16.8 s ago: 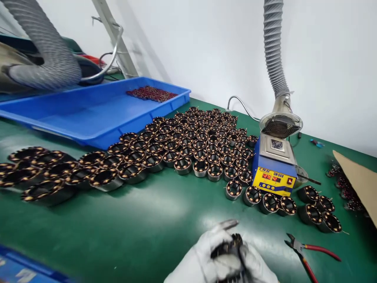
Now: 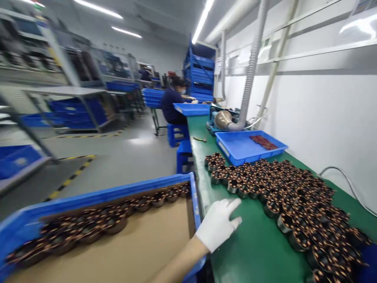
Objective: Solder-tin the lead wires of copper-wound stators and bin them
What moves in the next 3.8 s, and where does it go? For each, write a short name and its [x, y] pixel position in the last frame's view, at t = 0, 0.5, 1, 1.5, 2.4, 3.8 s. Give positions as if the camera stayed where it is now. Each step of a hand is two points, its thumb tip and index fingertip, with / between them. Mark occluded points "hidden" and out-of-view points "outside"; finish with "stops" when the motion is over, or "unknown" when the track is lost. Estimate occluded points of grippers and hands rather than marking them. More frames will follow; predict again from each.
copper-wound stator: [272, 208] [276, 278] outside outside outside outside
left hand: [234, 214]/[236, 199] outside/[275, 277] unknown

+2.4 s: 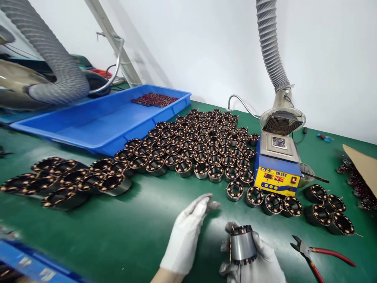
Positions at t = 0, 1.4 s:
copper-wound stator: [242, 244] [236, 248]
right hand: [253, 234]/[229, 231] [227, 259]/[237, 242]

